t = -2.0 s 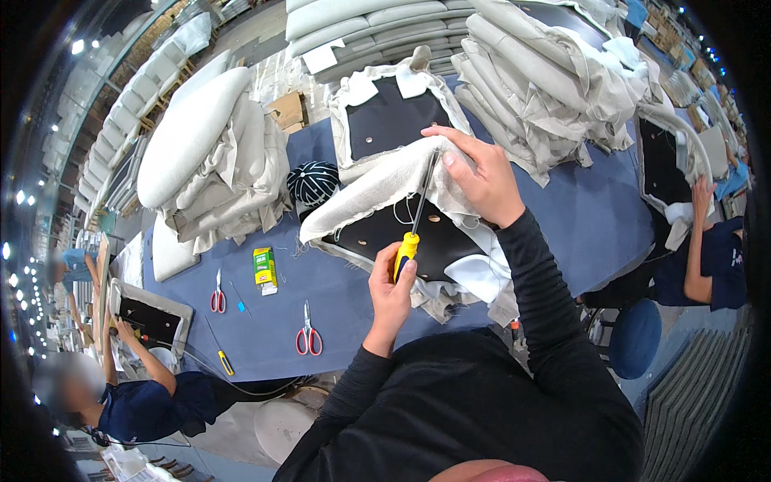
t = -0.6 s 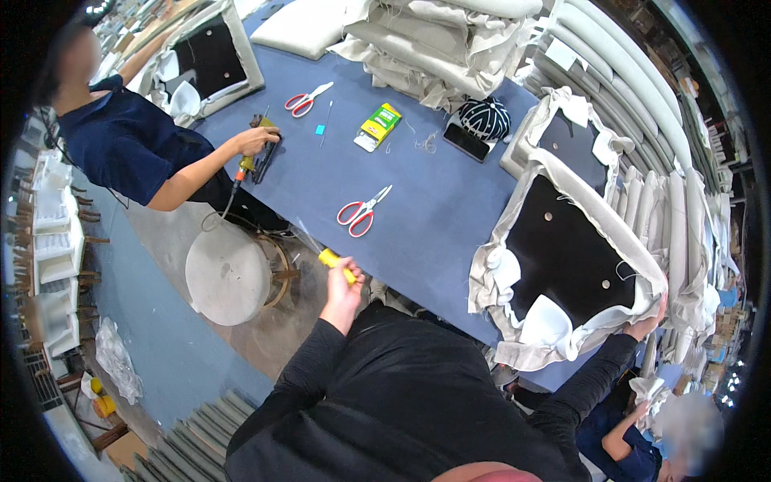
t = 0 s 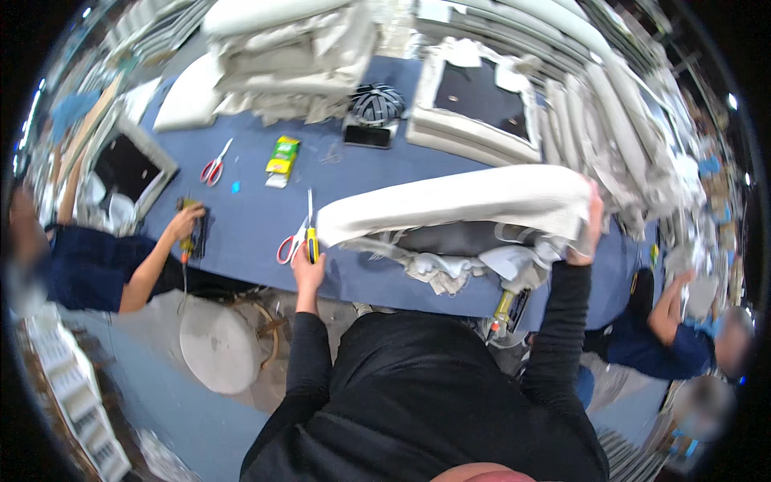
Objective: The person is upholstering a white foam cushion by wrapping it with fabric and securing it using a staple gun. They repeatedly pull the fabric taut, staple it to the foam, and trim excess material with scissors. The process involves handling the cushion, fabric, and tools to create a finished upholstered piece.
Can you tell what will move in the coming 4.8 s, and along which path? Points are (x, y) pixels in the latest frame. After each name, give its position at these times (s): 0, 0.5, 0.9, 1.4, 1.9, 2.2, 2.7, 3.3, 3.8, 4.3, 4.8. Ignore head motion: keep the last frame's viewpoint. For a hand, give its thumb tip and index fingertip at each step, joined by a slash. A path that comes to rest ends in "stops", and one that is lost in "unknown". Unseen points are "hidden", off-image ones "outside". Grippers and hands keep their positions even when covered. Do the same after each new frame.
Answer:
fabric-covered seat cushion with black backing: (458, 223) (476, 230) (521, 251) (532, 272) (521, 250) (518, 247) (516, 247) (473, 207) (491, 224) (477, 217) (471, 227)
yellow-handled screwdriver: (312, 236) (328, 235) (344, 234) stops
left hand: (319, 250)/(304, 239) (471, 191)/(475, 173) (555, 270)/(578, 243) (559, 267)/(565, 262) (549, 265)/(562, 246) (540, 272)/(556, 256) (537, 270)/(549, 249) (510, 227)/(515, 186) (505, 217)/(510, 201) (479, 189)/(488, 173) (519, 210)/(515, 194)
right hand: (589, 197)/(569, 178) (561, 194)/(531, 186) (569, 221)/(542, 205) (572, 226)/(541, 212) (561, 210)/(535, 199) (558, 210)/(533, 201) (561, 206)/(534, 202) (558, 179)/(535, 170) (541, 218)/(551, 180) (541, 159)/(533, 145) (550, 154)/(539, 138)

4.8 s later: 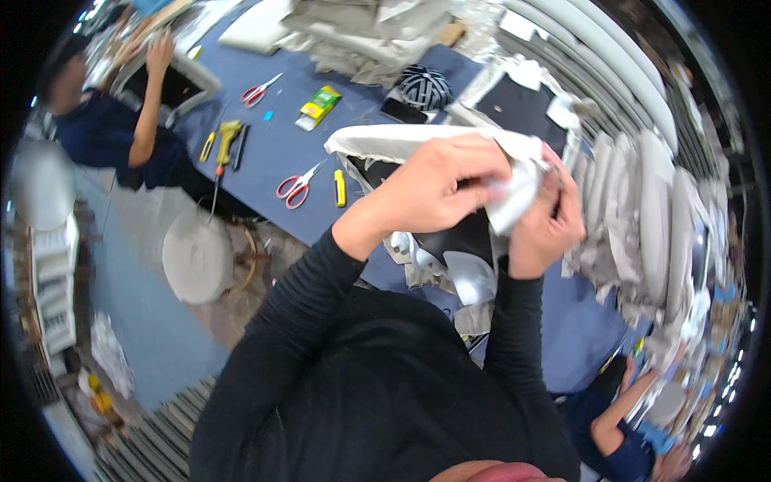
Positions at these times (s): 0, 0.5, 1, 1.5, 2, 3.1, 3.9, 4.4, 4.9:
fabric-covered seat cushion with black backing: (440, 211) (444, 197) (414, 184) (386, 173) (449, 225) (449, 262) (451, 284) (425, 240) (445, 247)
left hand: (495, 211)/(497, 193) (291, 309)/(287, 305) (298, 268)/(303, 265) (414, 180)/(417, 118) (460, 240)/(484, 208) (426, 286)/(443, 290) (459, 329)/(497, 256) (325, 227)/(319, 146) (437, 258)/(421, 183)
right hand: (550, 168)/(546, 151) (581, 168)/(573, 154) (529, 144)/(528, 131) (452, 168)/(454, 157) (499, 256)/(507, 242) (448, 317)/(451, 268) (418, 318)/(447, 275) (520, 271)/(519, 260) (501, 254)/(502, 251)

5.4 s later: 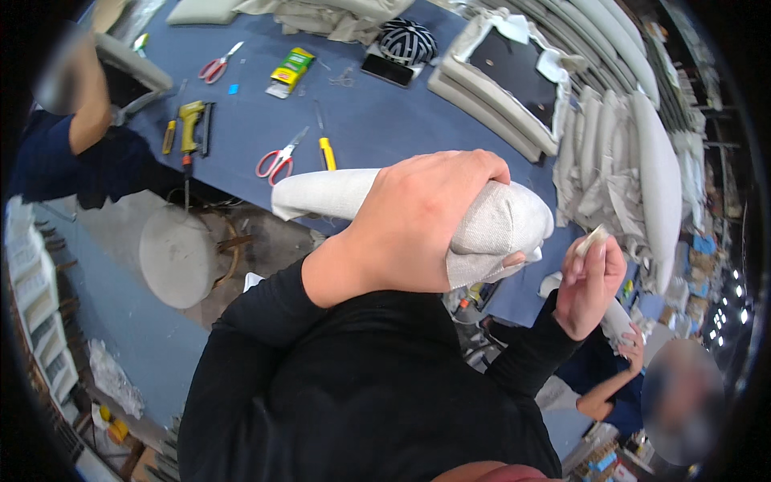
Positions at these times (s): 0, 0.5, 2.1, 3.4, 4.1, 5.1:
fabric-covered seat cushion with black backing: (440, 217) (407, 216) (381, 148) (440, 143) (472, 162) (505, 209)
yellow pneumatic staple gun: (482, 293) (482, 293) (482, 293) (520, 232) (486, 241) (505, 280)
small square foam piece: (592, 241) (511, 265) (482, 233) hidden hidden hidden
left hand: (506, 255)/(502, 180) (488, 279)/(492, 202) (324, 71)/(313, 58) (462, 111)/(432, 69) (420, 132)/(445, 82) (468, 222)/(458, 137)
right hand: (598, 237)/(579, 238) (527, 254)/(511, 281) (483, 225)/(476, 229) (516, 232)/(492, 194) (451, 237)/(443, 207) (494, 282)/(499, 278)

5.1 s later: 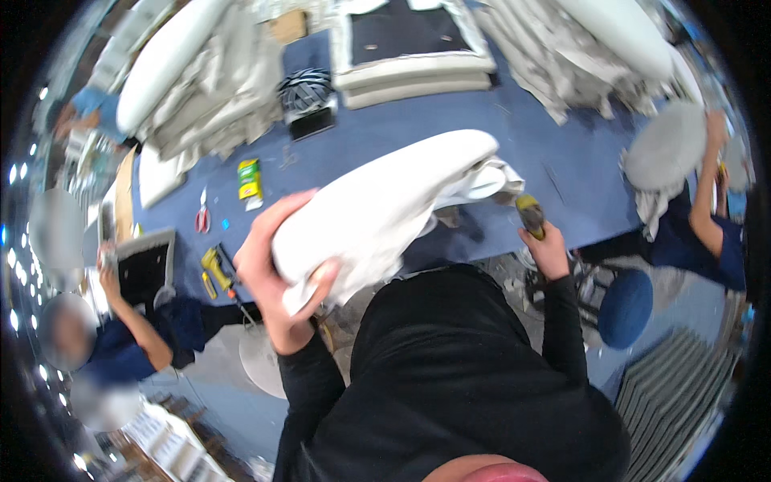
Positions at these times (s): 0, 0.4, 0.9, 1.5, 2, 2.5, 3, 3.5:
fabric-covered seat cushion with black backing: (385, 211) (473, 212) (422, 273) (431, 243) (508, 250) (523, 241) (513, 201) (529, 210)
yellow pneumatic staple gun: (532, 221) (551, 214) (558, 209) (558, 209) (558, 209) hidden hidden hidden
left hand: (343, 259)/(298, 199) (449, 341)/(423, 217) (256, 251)/(262, 239) (293, 134)/(343, 165) (509, 164)/(497, 191) (537, 273)/(562, 200) (529, 233)/(573, 192) (358, 226)/(347, 216)
right hand: (521, 231)/(528, 221) (532, 210)/(552, 195) (531, 204)/(514, 198) (578, 230)/(562, 208) (489, 322)/(546, 211) (578, 306)/(577, 199) (586, 240)/(589, 170) (652, 234)/(658, 206)

